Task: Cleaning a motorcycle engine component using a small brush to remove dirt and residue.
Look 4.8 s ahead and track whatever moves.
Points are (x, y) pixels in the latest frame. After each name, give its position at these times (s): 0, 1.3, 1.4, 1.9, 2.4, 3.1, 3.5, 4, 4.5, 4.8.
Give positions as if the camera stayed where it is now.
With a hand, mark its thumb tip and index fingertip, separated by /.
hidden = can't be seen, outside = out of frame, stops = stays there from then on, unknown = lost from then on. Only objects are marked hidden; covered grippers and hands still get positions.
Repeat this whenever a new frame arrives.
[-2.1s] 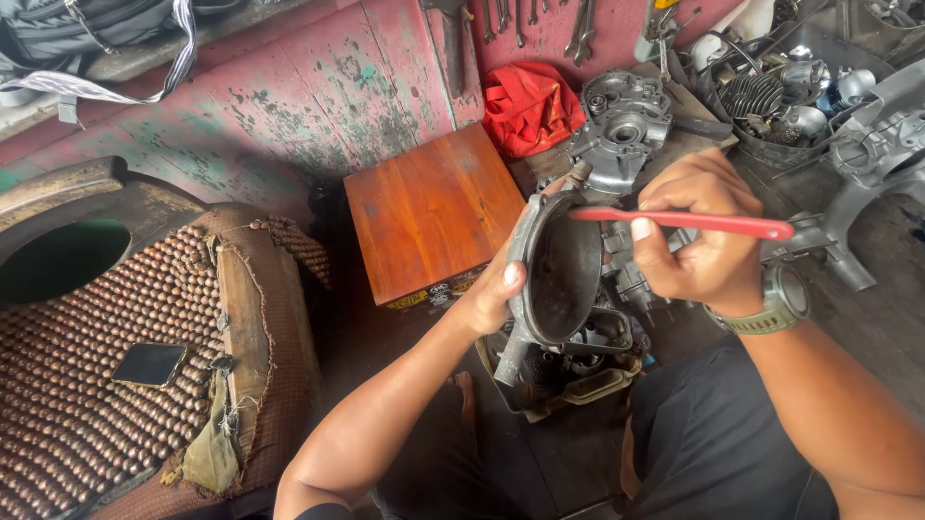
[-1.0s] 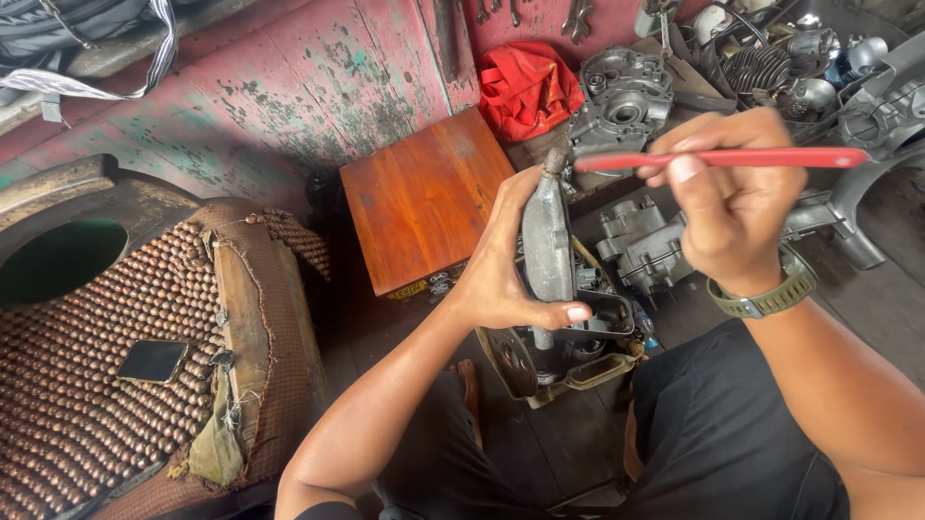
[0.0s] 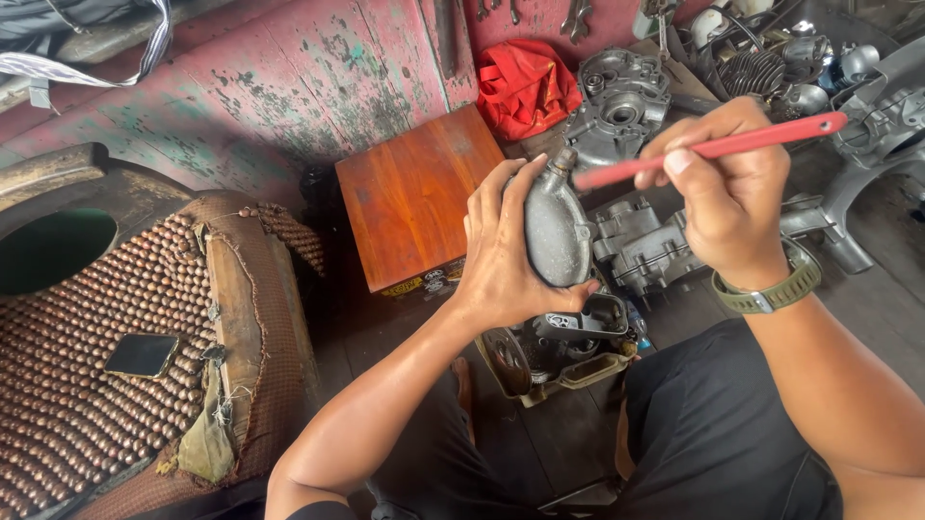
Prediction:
small red-handled brush: (711, 149) (718, 140) (678, 172) (714, 144) (666, 175) (700, 156) (716, 162) (692, 156) (674, 171) (685, 171)
right hand: (675, 147)/(684, 148) (691, 138)/(690, 134) (652, 176)/(649, 173) (691, 144)/(689, 137) (639, 181)/(635, 180) (666, 151)/(664, 152) (684, 158)/(687, 158) (659, 156)/(655, 154) (643, 177)/(638, 173) (649, 173)/(647, 176)

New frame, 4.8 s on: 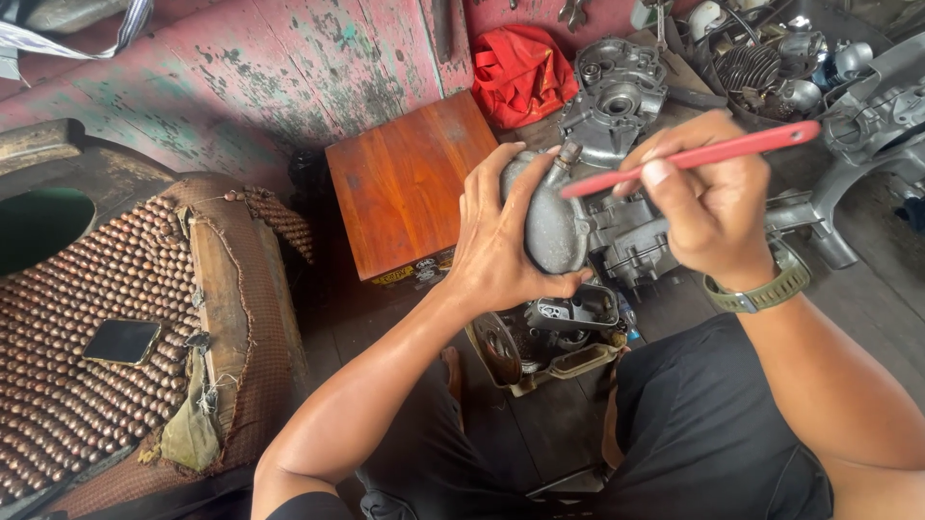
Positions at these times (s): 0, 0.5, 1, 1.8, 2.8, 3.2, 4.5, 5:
gray metal engine cover: (549, 222) (550, 223) (550, 221) (549, 219) (539, 214) stops
small red-handled brush: (689, 159) (687, 154) (693, 159) (700, 173) (629, 256) (598, 240) (581, 265) (595, 250)
left hand: (590, 280)/(552, 154) (597, 280)/(555, 155) (597, 277)/(553, 154) (595, 275)/(547, 153) (593, 262)/(529, 148) (587, 249)/(530, 145) (585, 242)/(532, 145) (590, 243)/(538, 148)
right hand: (652, 161)/(650, 164) (650, 160)/(650, 155) (657, 161)/(659, 154) (657, 174)/(664, 166) (591, 241)/(620, 241) (565, 216)/(600, 233) (564, 236)/(595, 270) (581, 217)/(612, 257)

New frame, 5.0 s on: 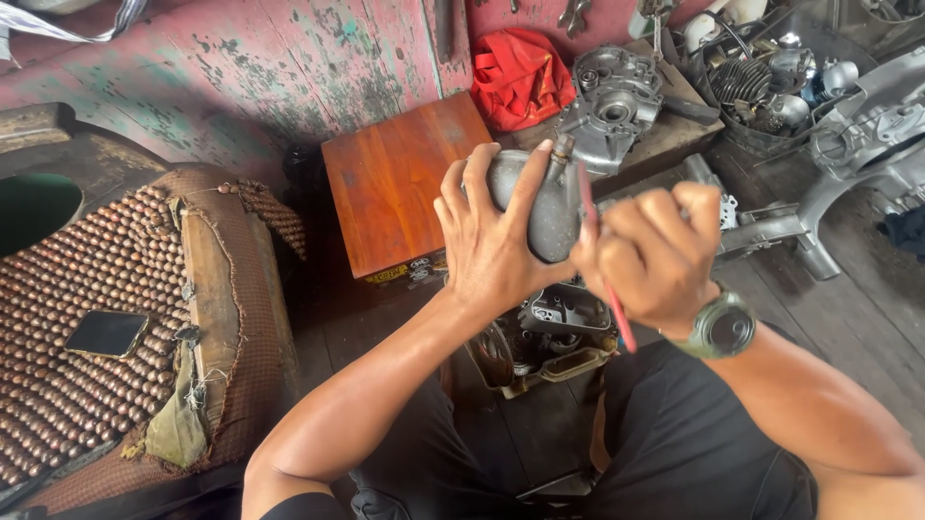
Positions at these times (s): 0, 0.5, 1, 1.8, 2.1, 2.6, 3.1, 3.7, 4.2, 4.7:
gray metal engine cover: (545, 212) (545, 211) (546, 211) (581, 207) (570, 208) (560, 210) (548, 206) (545, 203) (548, 198) (557, 203)
small red-handled brush: (601, 253) (603, 230) (623, 208) (647, 181) (634, 211) (606, 220) (586, 230) (597, 173) (599, 190) (627, 178)
left hand: (592, 246)/(545, 151) (589, 252)/(543, 150) (596, 269)/(512, 146) (573, 224)/(547, 192) (549, 198)/(544, 198) (542, 191)/(541, 201) (530, 189)/(533, 193) (494, 177)/(524, 185) (504, 170)/(537, 181) (517, 180)/(545, 188)
right hand: (589, 220)/(618, 260) (592, 193)/(620, 235) (592, 192)/(601, 169) (613, 172)/(604, 169) (617, 215)/(582, 170) (588, 212)/(589, 205) (568, 231)/(555, 222) (603, 200)/(581, 181) (593, 196)/(570, 167) (597, 179)/(592, 172)

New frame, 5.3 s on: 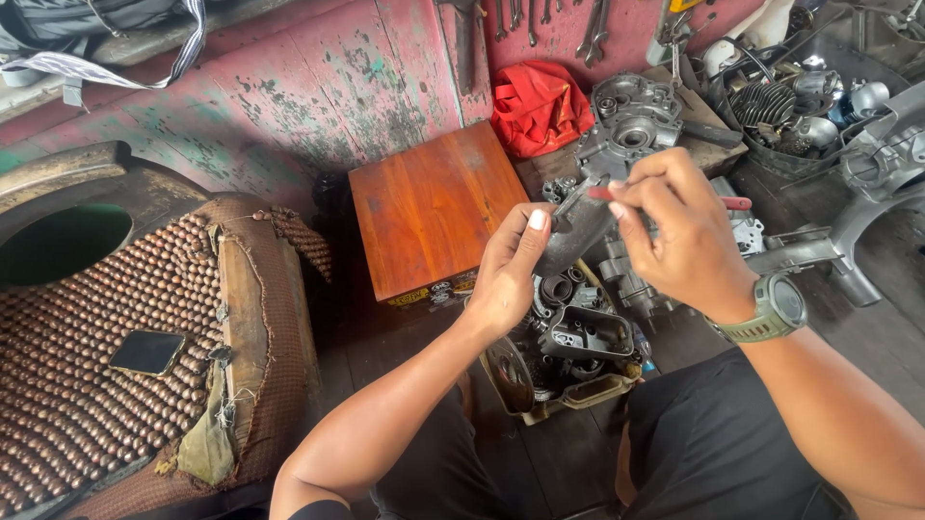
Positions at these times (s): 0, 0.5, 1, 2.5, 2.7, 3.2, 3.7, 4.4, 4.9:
gray metal engine cover: (578, 230) (570, 242) (571, 251) (583, 255) (575, 257) (572, 256) (563, 247) (579, 240) (575, 246)
small red-handled brush: (665, 199) (647, 220) (656, 206) (670, 183) (668, 186) (661, 192) (632, 206) (677, 185) (674, 196)
left hand: (537, 213)/(563, 216) (538, 217)/(565, 223) (544, 219)/(572, 229) (540, 220)/(572, 228) (536, 221)/(568, 228) (536, 222)/(565, 230) (532, 219)/(562, 226) (546, 228)/(568, 230) (550, 231)/(569, 232)
right hand: (615, 199)/(622, 202) (590, 232)/(582, 224) (593, 233)/(579, 238) (618, 198)/(602, 207) (616, 215)/(595, 227) (605, 216)/(580, 223) (587, 235)/(564, 250) (635, 189)/(596, 191) (619, 198)/(583, 197)

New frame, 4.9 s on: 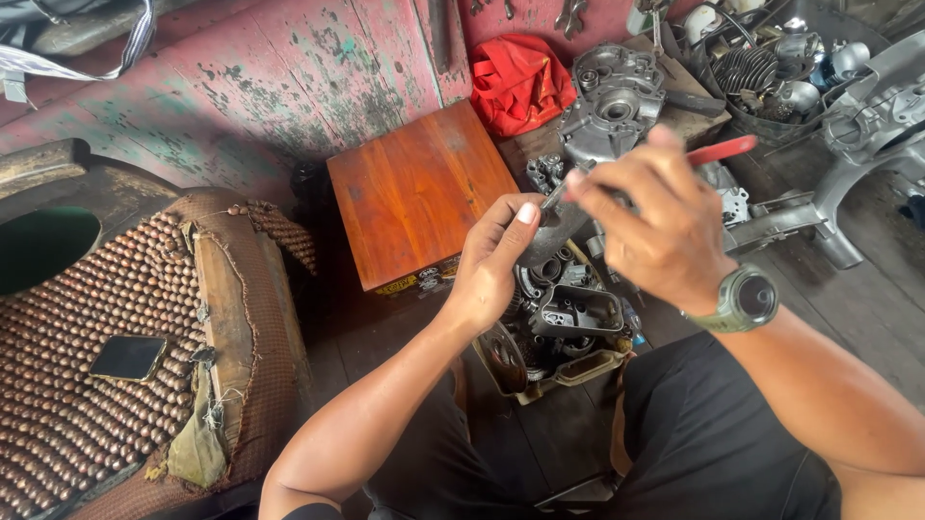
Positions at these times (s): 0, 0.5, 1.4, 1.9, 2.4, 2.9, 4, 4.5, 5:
gray metal engine cover: (558, 225) (554, 230) (555, 220) (554, 222) (555, 220) (553, 228) (572, 192) (565, 187) (571, 198)
small red-handled brush: (658, 169) (649, 181) (648, 193) (651, 194) (659, 182) (642, 193) (640, 138) (644, 137) (641, 145)
left hand: (531, 211)/(551, 211) (531, 209)/(554, 208) (518, 203)/(544, 202) (516, 203)/(542, 205) (516, 200)/(547, 199) (520, 207)/(552, 214) (560, 239)/(570, 200) (569, 242)/(565, 196) (550, 236)/(562, 203)
right hand: (601, 173)/(564, 174) (583, 191)/(556, 192) (588, 196)/(585, 183) (587, 193)/(585, 203) (592, 194)/(592, 196) (582, 206)/(579, 194) (606, 160)/(603, 169) (599, 172)/(601, 184) (589, 193)/(582, 209)

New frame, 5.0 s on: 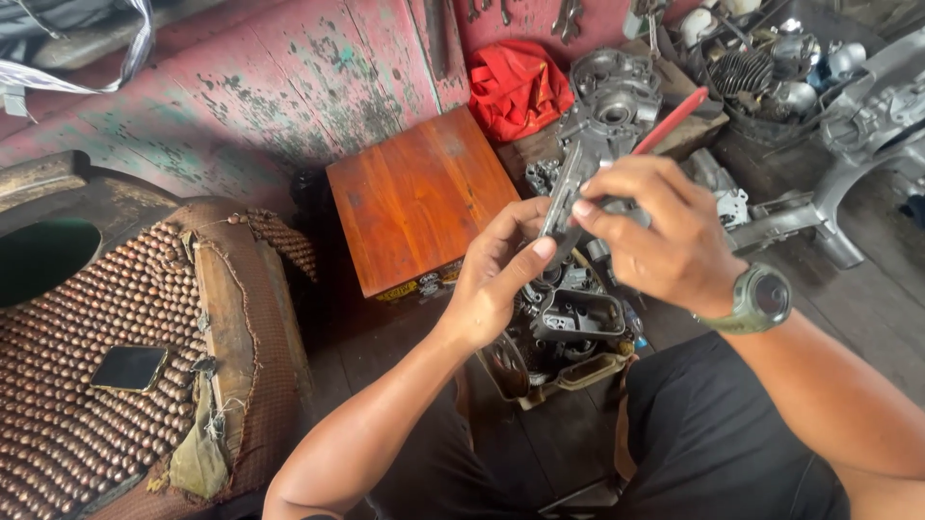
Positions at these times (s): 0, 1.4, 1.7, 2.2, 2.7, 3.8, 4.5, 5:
gray metal engine cover: (568, 207) (559, 220) (560, 222) (562, 223) (559, 231) (557, 227) (555, 215) (561, 213)
small red-handled brush: (637, 153) (623, 165) (627, 162) (635, 153) (634, 164) (634, 176) (631, 173) (643, 173)
left hand: (548, 245)/(560, 211) (540, 241)/(555, 216) (543, 241)/(558, 216) (541, 238)/(556, 215) (542, 236)/(556, 216) (541, 228)/(556, 206) (567, 256)/(560, 206) (557, 251)/(557, 207)
right hand: (586, 201)/(580, 217) (579, 205)/(578, 221) (578, 209)/(575, 221) (597, 183)/(592, 191) (590, 196)/(591, 210) (584, 201)/(580, 219) (583, 198)/(582, 210) (592, 196)/(590, 214)

